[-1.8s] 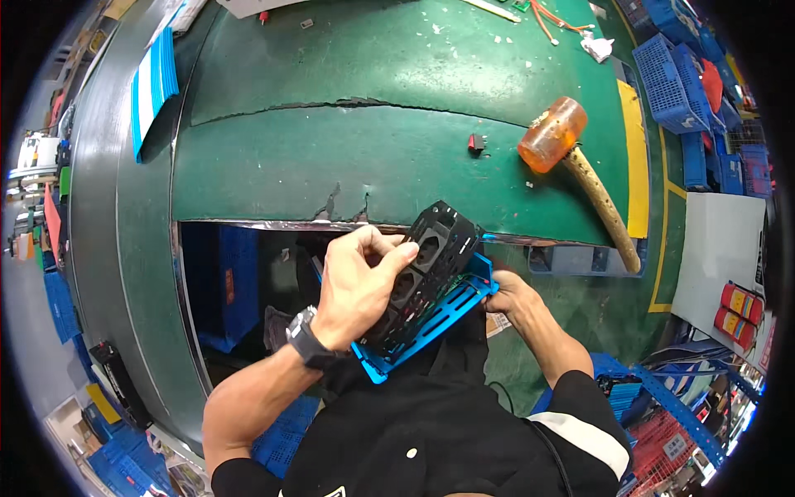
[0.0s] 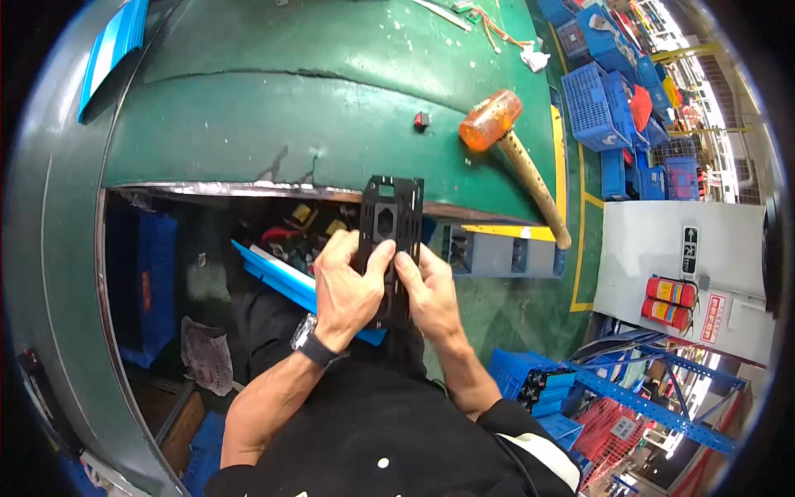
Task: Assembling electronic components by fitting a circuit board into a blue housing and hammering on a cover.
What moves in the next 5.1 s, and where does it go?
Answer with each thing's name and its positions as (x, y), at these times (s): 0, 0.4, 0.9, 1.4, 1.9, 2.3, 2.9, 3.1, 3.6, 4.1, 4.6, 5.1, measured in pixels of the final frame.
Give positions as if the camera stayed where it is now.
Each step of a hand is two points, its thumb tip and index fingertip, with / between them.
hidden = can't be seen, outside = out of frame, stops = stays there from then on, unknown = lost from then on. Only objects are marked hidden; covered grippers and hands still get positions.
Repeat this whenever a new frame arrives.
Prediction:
orange-headed mallet with wooden handle: (512, 149) (506, 138) (478, 181) (498, 179) (443, 189) (448, 171) (431, 179) (439, 192) (513, 171) (425, 174) (452, 197) (525, 150)
left hand: (389, 247)/(373, 251) (384, 231)/(377, 238) (383, 234)/(373, 234) (389, 234)/(371, 239) (391, 232)/(374, 235) (390, 235)/(374, 238) (390, 229)/(374, 231) (392, 233)/(377, 235) (392, 232)/(375, 233) (389, 232)/(371, 232) (393, 236)/(378, 235) (384, 235)/(374, 232)
right hand: (396, 260)/(387, 255) (514, 165)/(528, 152) (476, 220)/(490, 176) (478, 207)/(491, 174) (465, 209)/(469, 178) (464, 207)/(473, 160) (454, 205)/(461, 167) (461, 214)/(471, 178) (480, 207)/(498, 172) (444, 203)/(453, 169) (466, 220)/(473, 196) (508, 176)/(515, 170)

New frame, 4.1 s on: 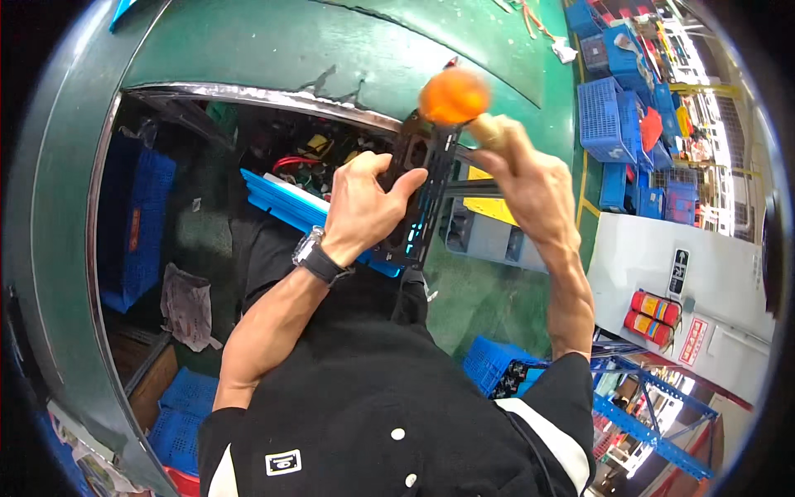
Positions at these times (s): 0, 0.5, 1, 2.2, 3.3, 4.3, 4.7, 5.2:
orange-headed mallet with wooden handle: (472, 117) (487, 147) (558, 122) (569, 162) stops
black socket cover panel: (419, 193) (419, 197) (410, 191) (435, 226) (433, 245) (443, 238) (435, 233) (431, 240)
left hand: (420, 172)/(399, 172) (424, 176)/(406, 175) (414, 175)/(401, 173) (430, 250)/(415, 231) (411, 289)/(392, 268) (416, 292)/(415, 281) (419, 287)/(414, 276) (352, 234)/(356, 223)
right hand: (483, 150)/(496, 121) (497, 175)/(506, 154) (540, 142)/(544, 142) (446, 205)/(445, 206) (488, 185)/(477, 178) (490, 193)/(467, 205) (484, 187)/(465, 190) (478, 197)/(449, 187)

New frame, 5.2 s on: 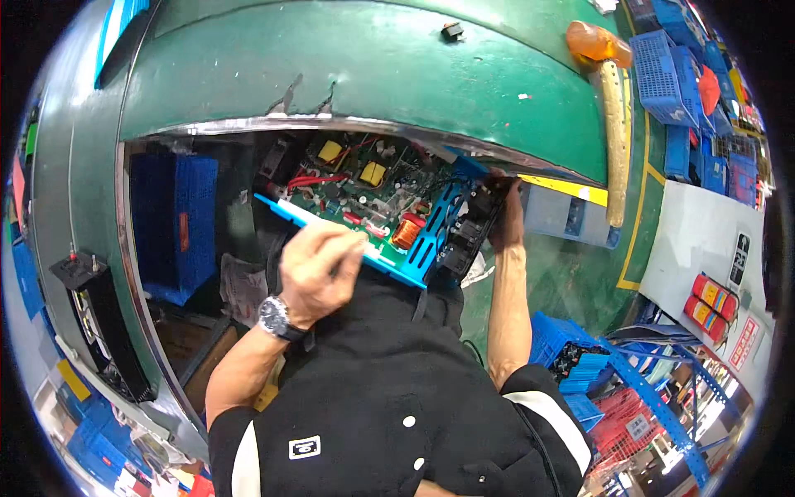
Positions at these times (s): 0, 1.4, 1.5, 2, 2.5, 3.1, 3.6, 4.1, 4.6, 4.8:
black socket cover panel: (470, 231) (487, 220) (484, 220) (471, 218) (448, 222) (453, 228) (448, 227) (453, 227) (476, 224) (463, 232)
small red and black rocker switch: (452, 31) (536, 212) (537, 208) (506, 207) (490, 187) hidden hidden hidden hidden hidden
left hand: (363, 248)/(362, 239) (514, 226)/(501, 181) (494, 223)/(487, 193) (476, 195)/(476, 176) (468, 188)/(470, 180) (481, 181)/(464, 186) (486, 179)/(462, 188) (477, 172)/(460, 179) (485, 199)/(491, 194) (466, 181)/(471, 165)
right hand: (518, 182)/(487, 172) (530, 213)/(528, 202) (533, 215)/(529, 207) (503, 216)/(509, 198) (490, 197)/(504, 180) (484, 189)/(494, 173) (481, 189)/(482, 172) (481, 184)/(483, 168) (504, 192)/(505, 166) (498, 191)/(498, 168)

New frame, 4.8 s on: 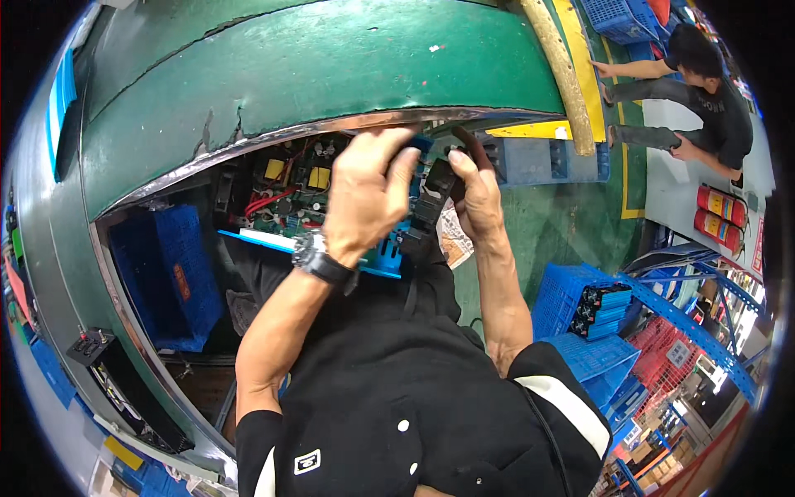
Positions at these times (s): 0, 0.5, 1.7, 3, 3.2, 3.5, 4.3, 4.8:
black socket cover panel: (431, 205) (436, 214) (431, 225) (426, 216) (424, 214) (423, 217) stops
left hand: (411, 154)/(411, 135) (382, 161)/(393, 148) (368, 188)/(371, 180) (419, 165)/(416, 158) (418, 169)/(415, 162) (416, 167)/(412, 161) (413, 173)/(412, 167) (401, 176)/(414, 162)
right hand: (454, 153)/(450, 130) (463, 155)/(445, 137) (455, 169)/(438, 142) (438, 184)/(441, 129) (429, 190)/(437, 130) (426, 195)/(440, 134) (412, 209)/(439, 134) (433, 193)/(437, 131)

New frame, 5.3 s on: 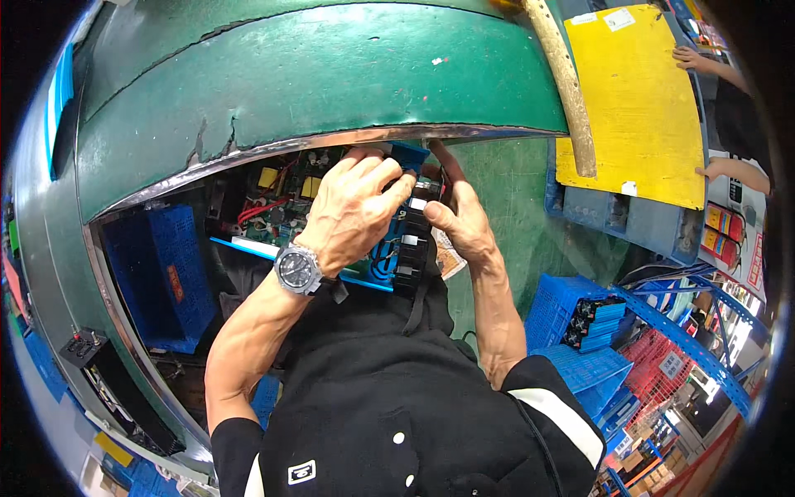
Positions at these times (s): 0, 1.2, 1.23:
black socket cover panel: (415, 234) (433, 220) (432, 219)
left hand: (394, 198)/(408, 178) (333, 266)/(331, 241) (334, 274)/(331, 248)
right hand: (427, 212)/(432, 146) (472, 157)/(440, 146) (469, 150)/(438, 142)

